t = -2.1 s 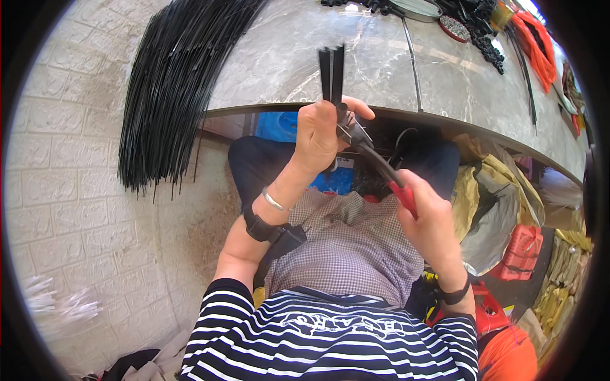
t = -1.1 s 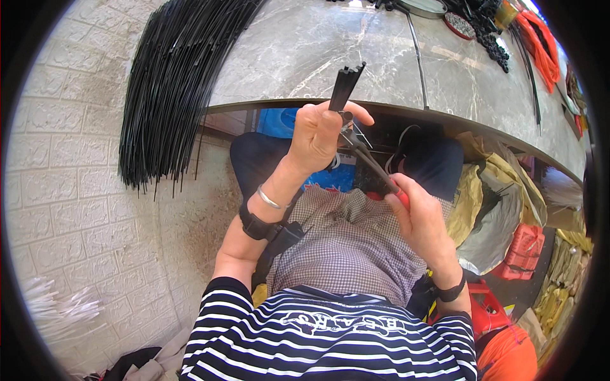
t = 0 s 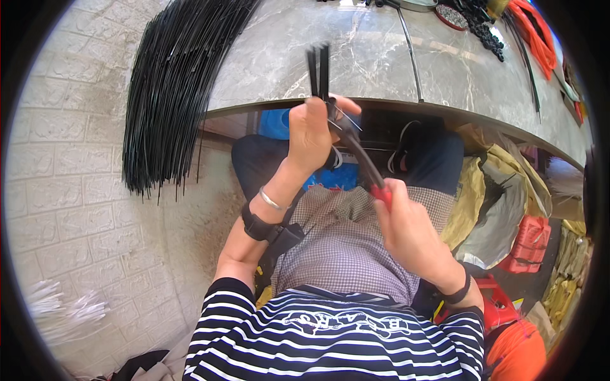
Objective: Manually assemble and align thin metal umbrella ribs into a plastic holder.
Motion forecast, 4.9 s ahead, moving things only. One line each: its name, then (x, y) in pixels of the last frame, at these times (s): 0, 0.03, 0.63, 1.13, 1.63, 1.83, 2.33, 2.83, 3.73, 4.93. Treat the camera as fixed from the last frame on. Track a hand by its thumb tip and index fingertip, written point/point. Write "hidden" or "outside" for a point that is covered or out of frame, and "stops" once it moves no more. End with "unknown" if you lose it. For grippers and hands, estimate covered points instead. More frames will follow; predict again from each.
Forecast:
bundle of black umbrella ribs: (322, 103) (318, 97) (335, 104) (321, 79) (315, 95) (313, 98) (319, 98) (329, 102) (331, 110) (379, 121)
red-handled pincers: (371, 171) (367, 168) (440, 78) (435, 74) (388, 204) (388, 204) (395, 196) (402, 199) (408, 202) (466, 85)
left hand: (306, 97)/(354, 109) (302, 90)/(353, 104) (253, 87)/(399, 120) (272, 49)/(359, 73) (290, 87)/(355, 90) (289, 98)/(357, 95) (304, 92)/(358, 102) (323, 97)/(359, 121) (331, 106)/(353, 125) (331, 82)/(407, 136)
right hand: (379, 207)/(384, 196) (376, 203)/(382, 187) (425, 121)/(432, 86) (442, 104)/(450, 79) (420, 234)/(386, 201) (420, 229)/(386, 203) (420, 224)/(393, 210) (428, 225)/(401, 214) (430, 228)/(406, 217) (369, 189)/(360, 172)

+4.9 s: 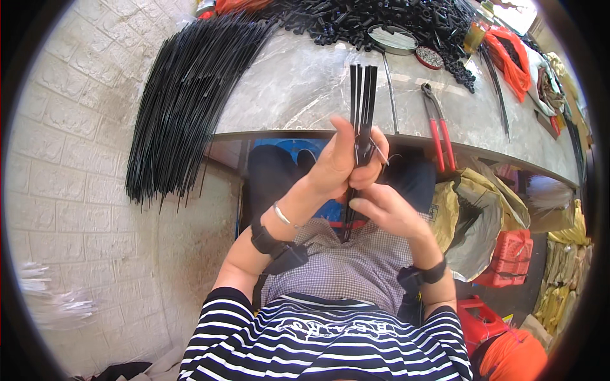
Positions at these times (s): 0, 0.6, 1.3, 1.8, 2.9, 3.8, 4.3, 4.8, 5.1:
bundle of black umbrella ribs: (361, 148) (360, 126) (360, 127) (335, 122) (348, 125) (342, 135) (346, 137) stops
black plastic tubular holder: hidden hidden hidden hidden (392, 21) (345, 99) (352, 101) stops
left hand: (326, 115)/(383, 159) (359, 134)/(357, 109) (355, 146)/(352, 134) (333, 136)/(325, 128) (346, 139)/(339, 127) (351, 133)/(336, 96) (351, 136)/(344, 110) (357, 138)/(347, 112) (359, 135)/(347, 112)
right hand: (353, 205)/(345, 193) (389, 132)/(382, 96) (359, 125)/(338, 112) (349, 23)/(351, 22) outside/(404, 12) (341, 76)/(357, 74) (345, 80)/(362, 78) (347, 86)/(363, 82) (339, 84)/(358, 81)

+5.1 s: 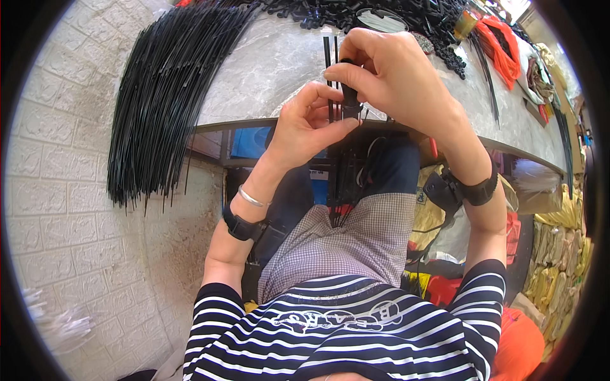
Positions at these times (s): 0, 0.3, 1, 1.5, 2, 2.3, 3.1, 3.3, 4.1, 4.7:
bundle of black umbrella ribs: (343, 126) (340, 124) (341, 124) (357, 127) (357, 124) (354, 127) (345, 134) (342, 135) (356, 140) (371, 139)
black plastic tubular holder: (350, 88) (347, 88) (344, 86) (363, 86) (354, 86) (345, 91) (326, 95) (324, 92) (337, 94) (347, 91)
left hand: (355, 124)/(342, 99) (343, 123)/(337, 100) (342, 119)/(336, 92) (349, 123)/(351, 91) (349, 120)/(346, 88) (343, 129)/(344, 100) (329, 132)/(336, 104) (326, 129)/(333, 103) (338, 129)/(346, 102) (349, 126)/(358, 102)
right hand: (338, 70)/(356, 67) (337, 70)/(352, 69) (415, 62)/(429, 24) (365, 133)/(362, 118) (359, 134)/(363, 121) (351, 139)/(360, 133) (340, 151)/(349, 147) (342, 145)/(350, 141) (357, 143)/(355, 131) (366, 140)/(365, 131)

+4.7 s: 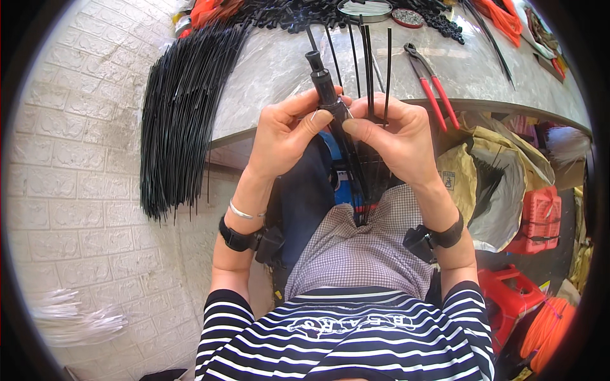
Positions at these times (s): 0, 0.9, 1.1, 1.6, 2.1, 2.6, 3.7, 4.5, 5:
bundle of black umbrella ribs: (356, 122) (347, 123) (347, 123) (344, 127) (346, 129) (344, 134) (362, 135) (365, 133) (371, 135)
black plastic tubular holder: (321, 80) (310, 82) (313, 83) (300, 92) (303, 96) (319, 109) (337, 95) (328, 85) (328, 86)
left hand: (331, 113)/(338, 89) (323, 113)/(324, 89) (323, 114)/(323, 88) (313, 123)/(311, 96) (315, 130)/(311, 100) (334, 152)/(329, 111) (335, 135)/(321, 83) (334, 121)/(328, 94) (334, 122)/(328, 94)
right hand: (350, 124)/(347, 115) (335, 122)/(337, 117) (335, 122)/(341, 115) (329, 132)/(335, 123) (334, 135)/(336, 127) (346, 144)/(321, 109) (352, 140)/(341, 130) (345, 135)/(350, 120) (354, 132)/(352, 124)

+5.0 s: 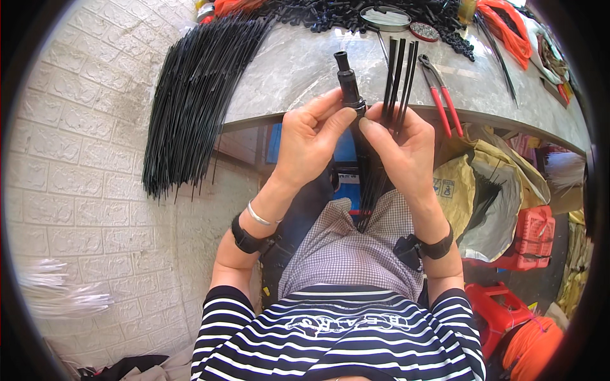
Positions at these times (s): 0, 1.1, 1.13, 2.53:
bundle of black umbrella ribs: (383, 130) (372, 128) stops
right hand: (368, 125)/(367, 117) (349, 119)/(358, 115) (350, 119)/(357, 114) (348, 123)/(348, 102)

